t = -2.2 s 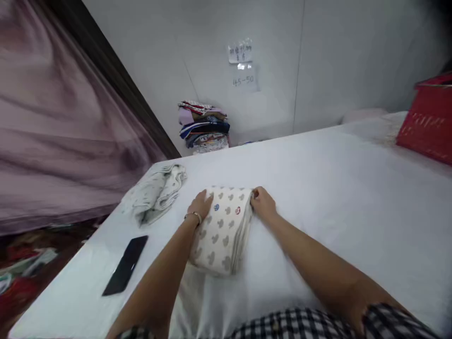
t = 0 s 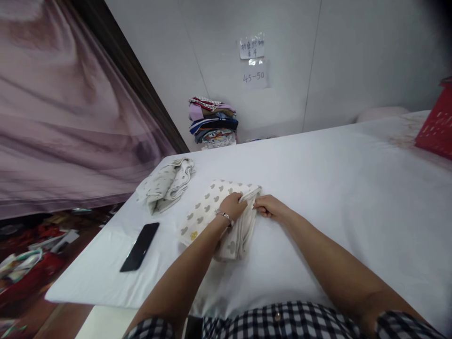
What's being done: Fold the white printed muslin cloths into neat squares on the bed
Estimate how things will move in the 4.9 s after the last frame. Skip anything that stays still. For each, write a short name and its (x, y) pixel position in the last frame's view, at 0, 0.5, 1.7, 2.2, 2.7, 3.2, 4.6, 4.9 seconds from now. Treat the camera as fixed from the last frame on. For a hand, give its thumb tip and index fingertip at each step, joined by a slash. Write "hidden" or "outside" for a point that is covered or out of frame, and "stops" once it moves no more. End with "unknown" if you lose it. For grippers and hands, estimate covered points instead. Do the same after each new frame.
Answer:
left hand: (244, 201)/(244, 202) (246, 201)/(245, 203) (220, 186)/(214, 182) (225, 185)/(219, 179) stops
right hand: (254, 206)/(262, 206) (252, 201)/(255, 204) (258, 196)/(264, 198) (256, 197)/(258, 200) (251, 205)/(251, 203) (254, 203)/(254, 202) (250, 216)/(250, 214) (250, 211)/(252, 209)

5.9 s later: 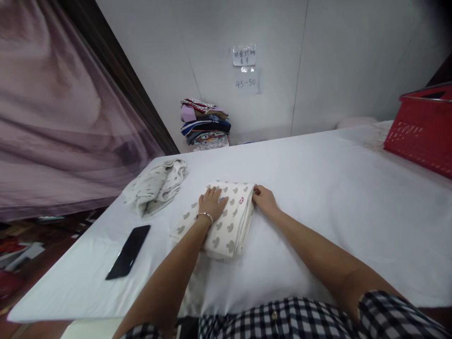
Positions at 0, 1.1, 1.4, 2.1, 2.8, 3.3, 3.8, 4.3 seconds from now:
left hand: (226, 198)/(221, 190) (230, 199)/(224, 191) (243, 211)/(239, 197) (237, 219)/(233, 205) (221, 228)/(217, 218) (179, 232)/(171, 227) (182, 232)/(175, 229) (183, 238)/(174, 237)
right hand: (253, 195)/(251, 192) (257, 192)/(256, 180) (254, 190)/(255, 190) (256, 191)/(252, 189) (258, 194)/(254, 186) (259, 193)/(257, 188) (259, 193)/(256, 189) (241, 185)/(244, 184)

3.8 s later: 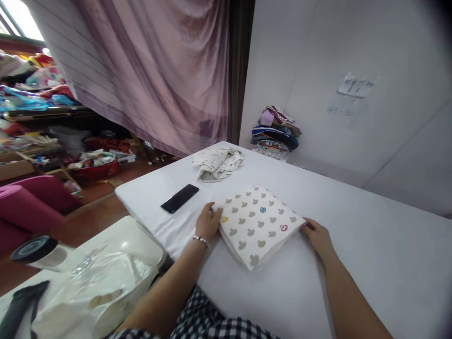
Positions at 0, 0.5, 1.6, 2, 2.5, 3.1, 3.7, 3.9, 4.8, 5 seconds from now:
white mushroom-print muslin cloth: (259, 224) (251, 224) (316, 244) (316, 242) (306, 219) (294, 221) (292, 221) stops
left hand: (220, 210)/(215, 203) (220, 215)/(211, 209) (282, 217)/(286, 225) (291, 215)/(296, 225) (287, 201)/(289, 199) (261, 210)/(268, 207) (270, 207)/(260, 200) (266, 210)/(261, 198) (264, 209)/(260, 209) (263, 209)/(260, 206)
right hand: (301, 226)/(299, 220) (288, 205)/(289, 206) (350, 246)/(343, 247) (349, 247)/(340, 248) (342, 235)/(332, 223) (327, 230)/(324, 221) (319, 223)/(321, 217) (317, 225)/(321, 217) (320, 228)/(315, 221) (321, 231)/(317, 220)

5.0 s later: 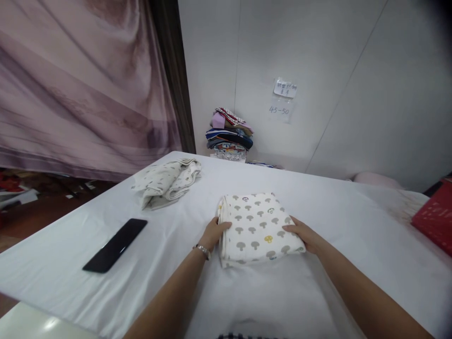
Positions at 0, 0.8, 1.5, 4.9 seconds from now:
white mushroom-print muslin cloth: (258, 229) (268, 240) (330, 275) hidden
left hand: (230, 223)/(226, 220) (268, 229)/(263, 220) (342, 266)/(335, 254) (306, 282)/(304, 286)
right hand: (283, 228)/(279, 217) (280, 246)/(272, 219) (324, 290)/(323, 247) (355, 291)/(344, 284)

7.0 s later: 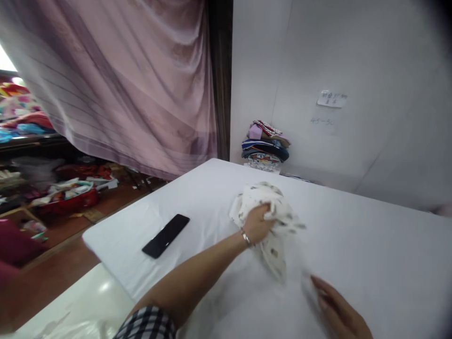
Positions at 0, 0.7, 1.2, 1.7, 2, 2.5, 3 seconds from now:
white leaf-print muslin cloth: (267, 218) (326, 290) (303, 270) (314, 278) (320, 287) (286, 289) (296, 314)
left hand: (272, 219)/(277, 213) (318, 311)/(323, 287) (234, 216)/(243, 216) (242, 219)/(238, 213) (232, 215)/(221, 205) (289, 264)/(287, 269) (315, 296)/(308, 316)
right hand: (327, 301)/(318, 280) (357, 282)/(351, 264) (396, 295)/(396, 280) (408, 318)/(399, 293) outside/(435, 262) (294, 323)/(285, 303) (324, 277)/(324, 293)

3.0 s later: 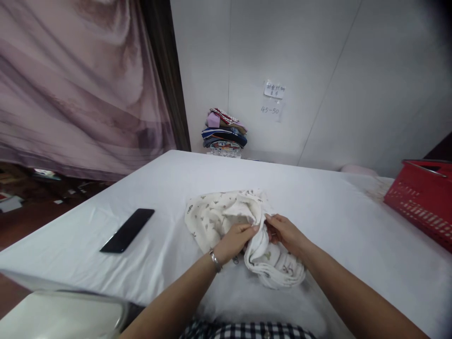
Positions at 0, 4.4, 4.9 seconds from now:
white leaf-print muslin cloth: (242, 233) (299, 235) (294, 163)
left hand: (259, 227)/(257, 242) (187, 234)/(214, 219) unknown

